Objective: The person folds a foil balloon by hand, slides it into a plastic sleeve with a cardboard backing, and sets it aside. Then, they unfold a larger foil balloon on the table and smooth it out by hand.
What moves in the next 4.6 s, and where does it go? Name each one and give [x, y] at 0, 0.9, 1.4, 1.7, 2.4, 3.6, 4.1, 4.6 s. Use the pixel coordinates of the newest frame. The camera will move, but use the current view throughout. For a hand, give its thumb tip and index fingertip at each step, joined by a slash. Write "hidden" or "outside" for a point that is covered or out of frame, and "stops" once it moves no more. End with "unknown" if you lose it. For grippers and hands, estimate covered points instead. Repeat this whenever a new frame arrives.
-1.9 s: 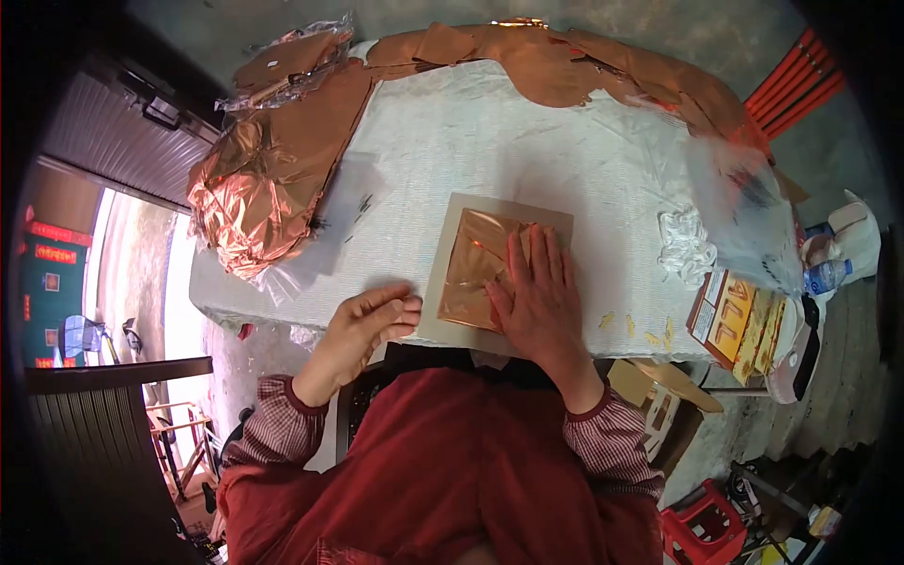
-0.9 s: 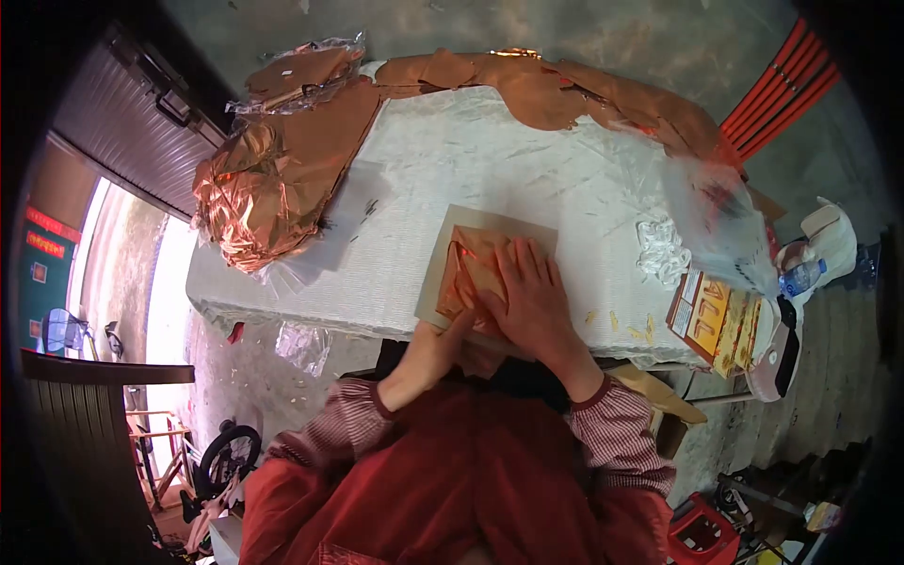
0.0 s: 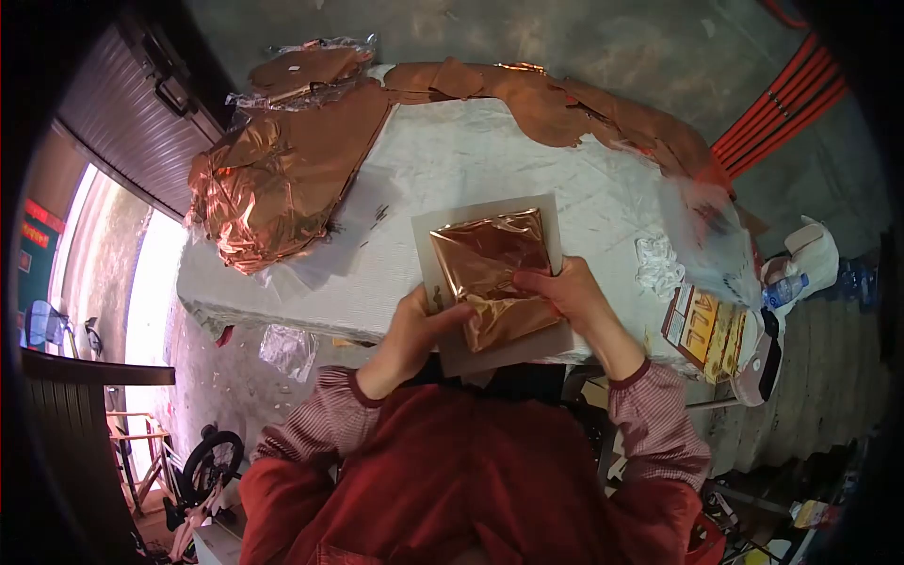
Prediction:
folded copper foil balloon: [497, 277] [502, 298] [529, 269] [559, 274] [564, 362] [566, 347] [558, 339] [569, 362]
cardboard backing card: [494, 282] [497, 298] [520, 275] [546, 281] [555, 370] [557, 353] [549, 348] [560, 368]
clear plastic sleeve with warning text: [353, 230] [353, 230] [350, 231] [343, 259] [406, 286] [412, 291] [408, 294] [406, 297]
left hand: [460, 298]/[472, 291] [455, 280]/[467, 292] [378, 278]/[360, 240] [412, 345]/[405, 291] [432, 360]/[450, 338] [441, 384]/[448, 369] [437, 349]/[460, 362] [426, 350]/[446, 365]
right hand: [515, 273]/[515, 270] [523, 303]/[517, 290] [549, 276]/[548, 263] [575, 283]/[571, 276] [579, 354]/[575, 348] [579, 348]/[575, 344] [573, 336]/[567, 334] [583, 355]/[583, 352]

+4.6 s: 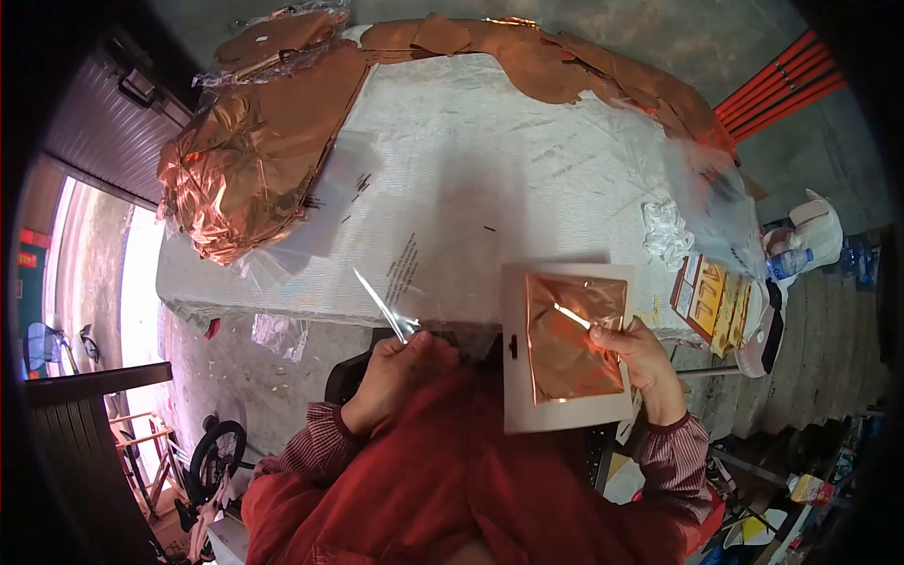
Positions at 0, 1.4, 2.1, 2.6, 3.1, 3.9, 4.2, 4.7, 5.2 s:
folded copper foil balloon: [576, 338] [558, 313] [549, 306] [553, 291] [573, 306] [583, 307] [571, 304] stops
cardboard backing card: [568, 346] [550, 321] [542, 307] [546, 296] [566, 313] [578, 319] [565, 314] stops
clear plastic sleeve with warning text: [395, 275] [402, 291] [401, 293] [420, 286] [440, 310] [453, 324] [448, 332] [451, 341] [451, 343]
left hand: [422, 332]/[444, 347] [435, 351]/[461, 364] [431, 348]/[458, 357] [447, 392]/[459, 397] [496, 247]/[520, 222] [498, 255]/[512, 244] [491, 258]/[500, 249] [491, 329]/[515, 307] [497, 324]/[508, 314]
right hand: [592, 331]/[591, 327] [574, 310]/[569, 301] [564, 313]/[563, 304] [570, 298]/[566, 295] [591, 295]/[586, 287] [598, 294]/[592, 282] [589, 297]/[581, 285] [581, 290]/[576, 284] [582, 290]/[577, 284]

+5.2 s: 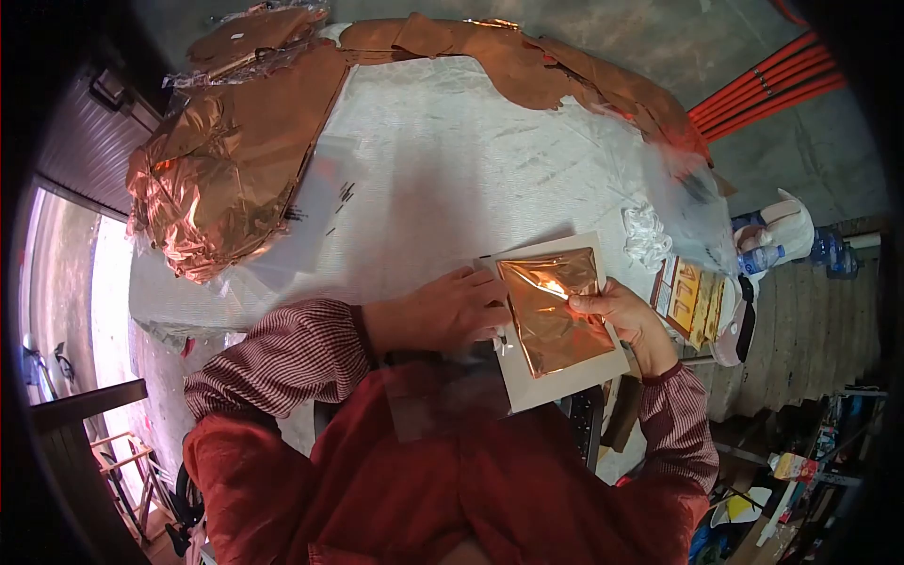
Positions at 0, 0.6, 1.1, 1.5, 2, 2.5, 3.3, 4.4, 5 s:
folded copper foil balloon: [555, 309] [552, 307] [542, 302] [536, 287] [525, 284] [509, 283] [514, 305] [522, 311] [496, 310]
cardboard backing card: [549, 319] [547, 315] [536, 309] [530, 294] [517, 292] [502, 292] [503, 315] [508, 314] [480, 311]
clear plastic sleeve with warning text: [442, 353] [445, 341] [434, 310] [428, 286] [417, 281] [418, 281] [422, 294] [478, 285] [461, 286]
left hand: [490, 335]/[501, 324] [500, 328]/[511, 314] [490, 312]/[502, 303] [482, 322]/[493, 312] [480, 320]/[469, 235] [476, 331]/[477, 245] [477, 354]/[484, 266] [450, 440]/[456, 416] [477, 366]/[474, 329]
right hand: [569, 296]/[564, 291] [566, 291]/[563, 297] [553, 300]/[551, 301] [550, 284]/[547, 284] [539, 284]/[536, 283] [524, 280]/[521, 281] [538, 320]/[532, 318] [539, 340]/[531, 346] [512, 341]/[501, 348]

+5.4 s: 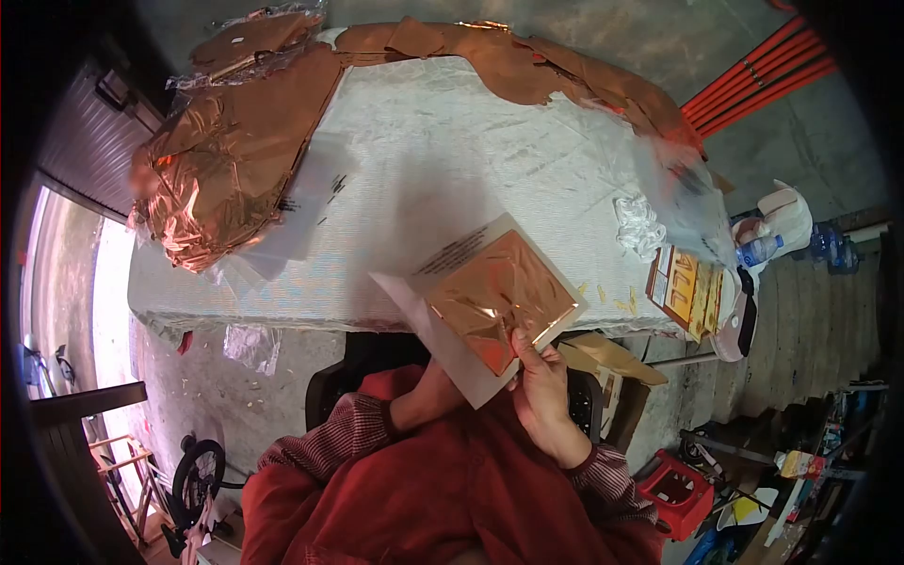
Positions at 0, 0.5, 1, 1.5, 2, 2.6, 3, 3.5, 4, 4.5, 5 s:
folded copper foil balloon: [501, 301] [484, 296] [465, 302] [457, 321] [461, 346] [462, 339] [469, 317] [459, 290] [463, 288] [457, 289] [455, 286]
cardboard backing card: [487, 304] [472, 300] [453, 303] [449, 321] [450, 339] [453, 324] [461, 303] [450, 279] [454, 277] [448, 279] [447, 279]
clear plastic sleeve with warning text: [466, 280] [454, 283] [446, 287] [446, 306] [450, 324] [453, 324] [461, 306] [450, 286] [454, 285] [448, 286] [447, 286]
left hand: [501, 364]/[504, 346] [472, 351]/[473, 321] [418, 329]/[452, 318] [427, 354]/[434, 327] [402, 384]/[409, 377] [401, 393]/[408, 375] [411, 378]/[418, 358] [391, 362]/[404, 354] [408, 349]/[413, 346] [404, 350]/[410, 347] [398, 351]/[406, 351]
right hand: [522, 328]/[512, 332] [504, 324]/[494, 321] [527, 336]/[518, 336] [514, 358]/[513, 344] [522, 364]/[516, 350] [516, 369]/[509, 369] [527, 354]/[522, 359] [511, 344]/[502, 334] [505, 341]/[501, 331] [502, 341]/[495, 334] [499, 345]/[495, 335]

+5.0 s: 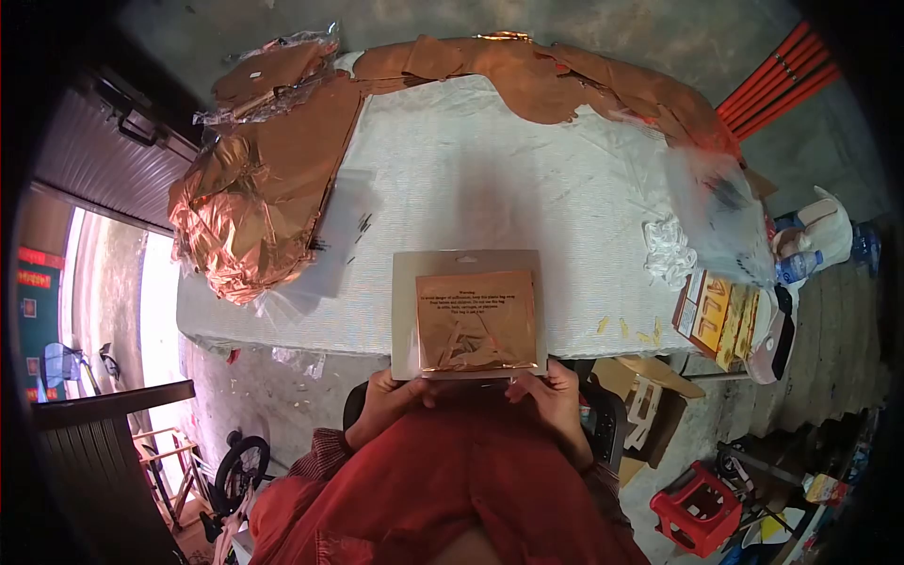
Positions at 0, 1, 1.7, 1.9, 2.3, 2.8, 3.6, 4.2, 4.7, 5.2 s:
folded copper foil balloon: [477, 321] [477, 273] [467, 250] [468, 250] [468, 254] [467, 255] [466, 254] [470, 260] stops
cardboard backing card: [469, 314] [469, 267] [459, 247] [459, 247] [460, 250] [458, 251] [456, 250] [463, 257] stops
clear plastic sleeve with warning text: [469, 321] [471, 279] [462, 256] [462, 256] [464, 259] [462, 261] [460, 259] [466, 265] stops
left hand: [422, 381]/[431, 381] [458, 335]/[476, 307] [465, 304]/[490, 276] [470, 303]/[491, 276] [478, 297]/[487, 273] [476, 306]/[487, 277] [476, 305]/[485, 277] [487, 336]/[499, 318] [513, 331]/[529, 289] [507, 323]/[529, 290]
right hand: [517, 376]/[514, 367] [530, 319]/[526, 323] [635, 196]/[634, 195] [633, 195]/[633, 185] [549, 301]/[549, 294] [550, 291]/[556, 289] [540, 308]/[550, 277] [573, 323]/[558, 311] [570, 318]/[558, 314] [558, 319]/[555, 311]

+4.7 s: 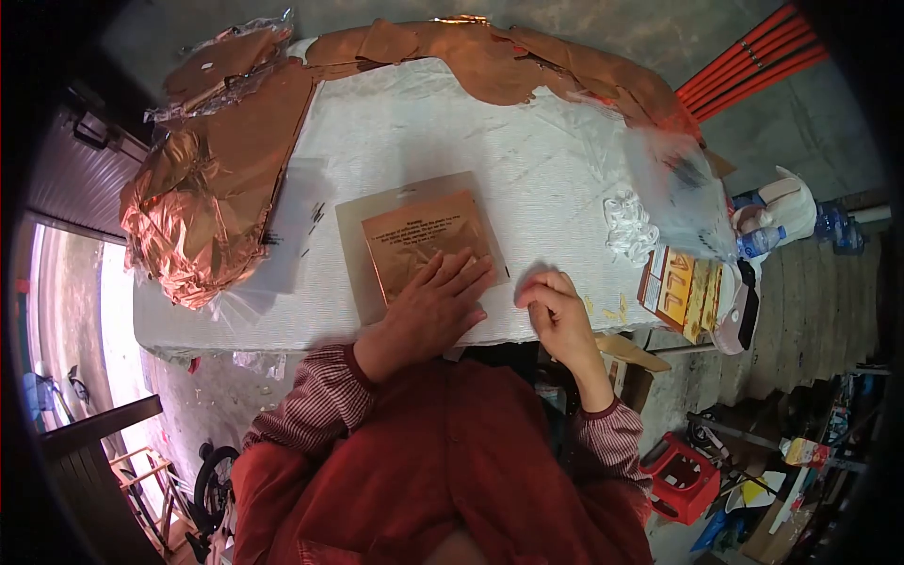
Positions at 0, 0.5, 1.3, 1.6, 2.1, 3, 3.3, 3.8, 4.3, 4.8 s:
folded copper foil balloon: [428, 249] [428, 249] [428, 249] [428, 249] [430, 271] [434, 278] [432, 276] [467, 322] [473, 274] [751, 392]
cardboard backing card: [421, 246] [421, 246] [421, 246] [421, 246] [421, 268] [426, 273] [424, 271] [460, 310] [466, 272] [760, 391]
clear plastic sleeve with warning text: [422, 254] [422, 254] [422, 254] [422, 254] [423, 275] [426, 276] [424, 274] [461, 310] [467, 272] [760, 391]
left hand: [477, 316]/[491, 271] [471, 307]/[491, 272] [472, 305]/[492, 268] [474, 338]/[492, 280] [385, 352]/[394, 335] [366, 333]/[374, 317] [392, 351]/[401, 322] [397, 387]/[413, 368] [398, 302]/[346, 229] [433, 306]/[439, 282]
right hand: [535, 298]/[522, 295] [523, 300]/[520, 292] [530, 403]/[528, 392] [532, 376]/[533, 363] [499, 341]/[497, 297] [521, 301]/[530, 278] [479, 357]/[475, 310] [517, 343]/[517, 334] [532, 301]/[542, 303] [716, 387]/[713, 378]

